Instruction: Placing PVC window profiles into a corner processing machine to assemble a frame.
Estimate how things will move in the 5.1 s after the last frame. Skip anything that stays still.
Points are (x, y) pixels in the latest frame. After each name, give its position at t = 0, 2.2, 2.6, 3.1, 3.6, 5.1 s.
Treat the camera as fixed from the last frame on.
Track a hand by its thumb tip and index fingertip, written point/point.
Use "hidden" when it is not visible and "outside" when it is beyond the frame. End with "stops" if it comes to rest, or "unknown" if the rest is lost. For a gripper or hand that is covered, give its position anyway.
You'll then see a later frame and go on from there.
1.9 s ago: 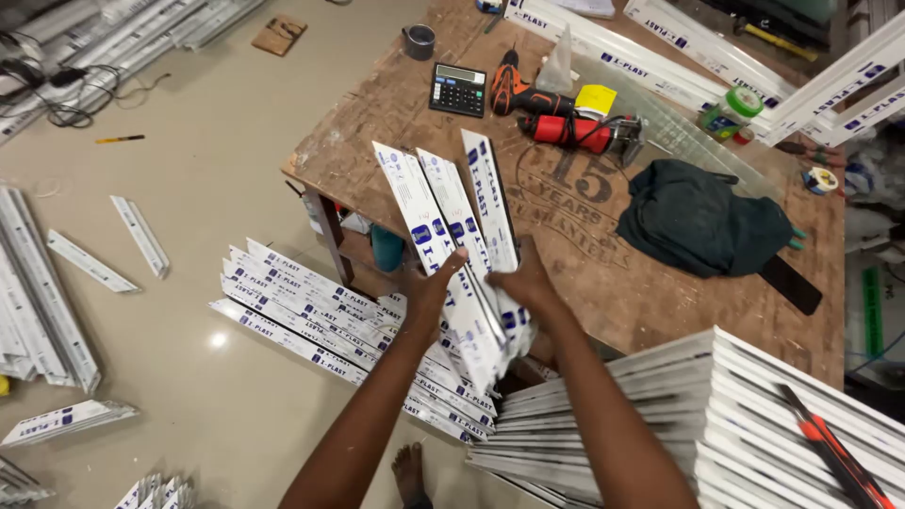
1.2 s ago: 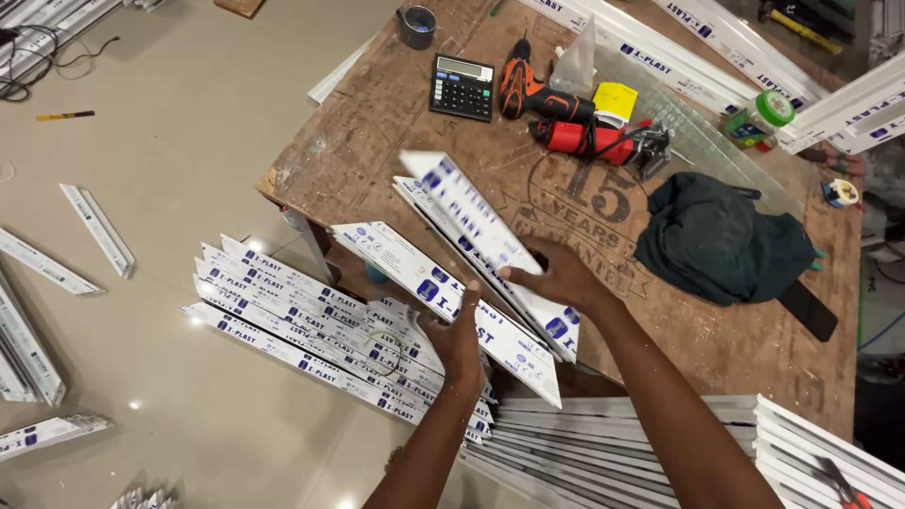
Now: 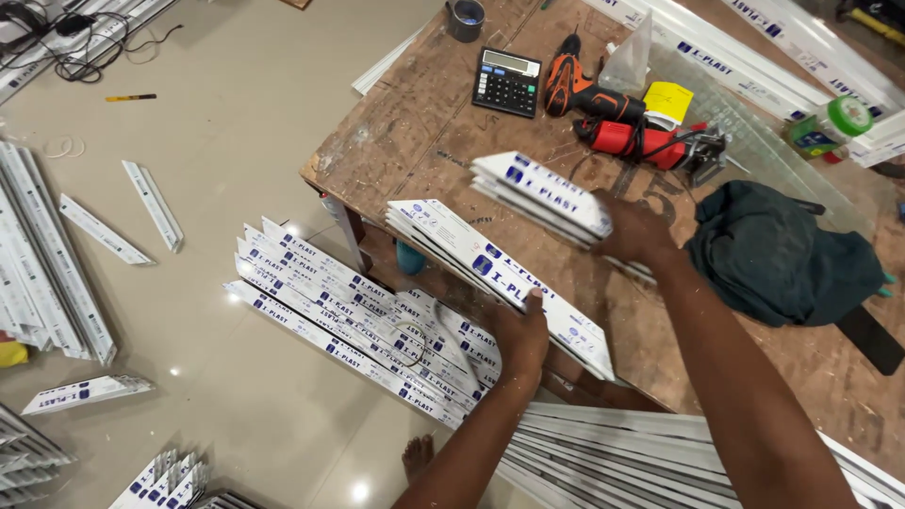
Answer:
bundle of longer white PVC profiles: (506, 283) (505, 219) stops
bundle of shorter white PVC profiles: (549, 201) (748, 202) stops
dark green cloth: (785, 257) outside outside outside outside hidden
left hand: (539, 292)/(485, 293) outside outside outside outside outside/(904, 315)
right hand: (593, 257)/(590, 194) outside outside outside outside unknown

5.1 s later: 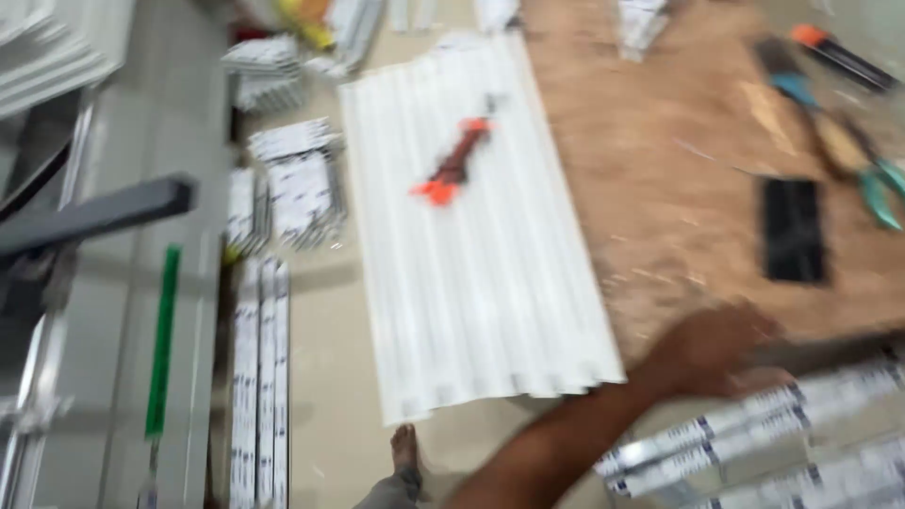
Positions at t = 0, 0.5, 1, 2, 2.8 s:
left hand: (774, 395)/(765, 351) outside/(384, 479) outside outside outside

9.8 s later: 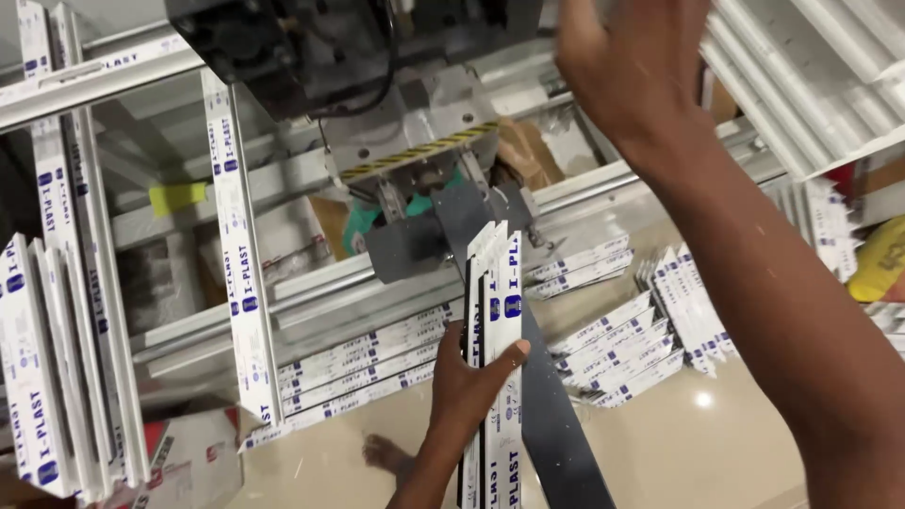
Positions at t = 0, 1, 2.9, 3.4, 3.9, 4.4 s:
short mitred white PVC profile: (484, 365) (505, 350) (570, 295) (590, 297) (608, 299) (498, 383)
short mitred white PVC profile: (505, 365) (517, 357) (569, 297) (577, 305) (585, 311) (457, 383)
left hand: (525, 348)/(496, 334) (524, 385)/(491, 318) (577, 331)/(592, 305) unknown
right hand: (582, 10)/(598, 25) (588, 208)/(607, 213) unknown

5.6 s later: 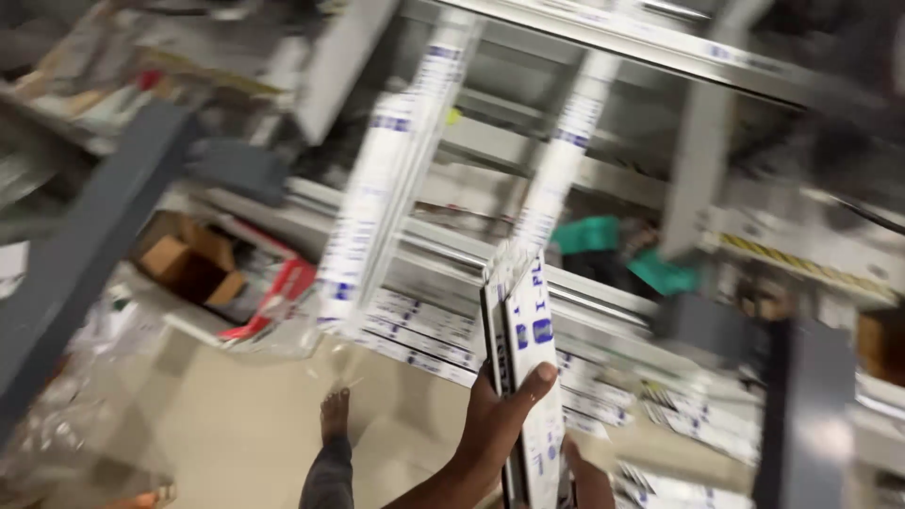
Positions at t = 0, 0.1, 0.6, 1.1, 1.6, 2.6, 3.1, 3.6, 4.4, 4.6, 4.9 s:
short mitred white PVC profile: (520, 375) (513, 359) (401, 177) (392, 92) (383, 80) (290, 117) stops
short mitred white PVC profile: (537, 375) (462, 363) (299, 272) (273, 218) (320, 184) (341, 215) (333, 218) (324, 205) (295, 189) stops
left hand: (544, 370)/(536, 355) (497, 357)/(494, 342) (303, 227)/(275, 205) (297, 192)/(236, 124) (328, 119)/(313, 85) (345, 162)/(334, 156) (335, 167)/(325, 155) (324, 153)/(315, 141) (318, 151)/(307, 135) (318, 149)/(306, 136) (311, 152)/(284, 125)

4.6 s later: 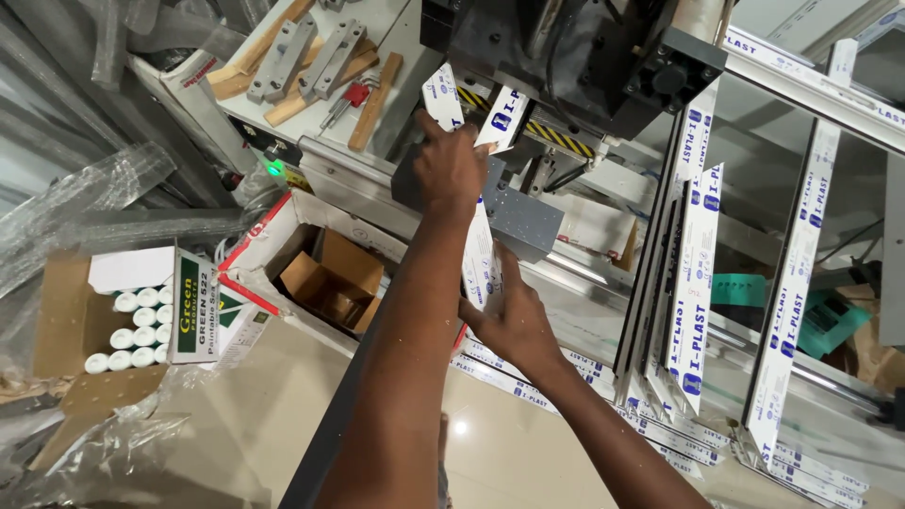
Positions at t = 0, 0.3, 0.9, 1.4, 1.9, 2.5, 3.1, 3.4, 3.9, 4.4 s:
short mitred white PVC profile: (464, 191) (459, 194) (783, 482) outside outside outside (869, 315) (869, 306) stops
left hand: (486, 150)/(469, 132) (488, 156)/(456, 117) (755, 507)/(777, 449) outside outside outside outside outside outside outside
right hand: (458, 304)/(497, 241) (459, 314)/(498, 264) outside outside outside outside (851, 317)/(882, 306) (857, 313)/(884, 304) stops

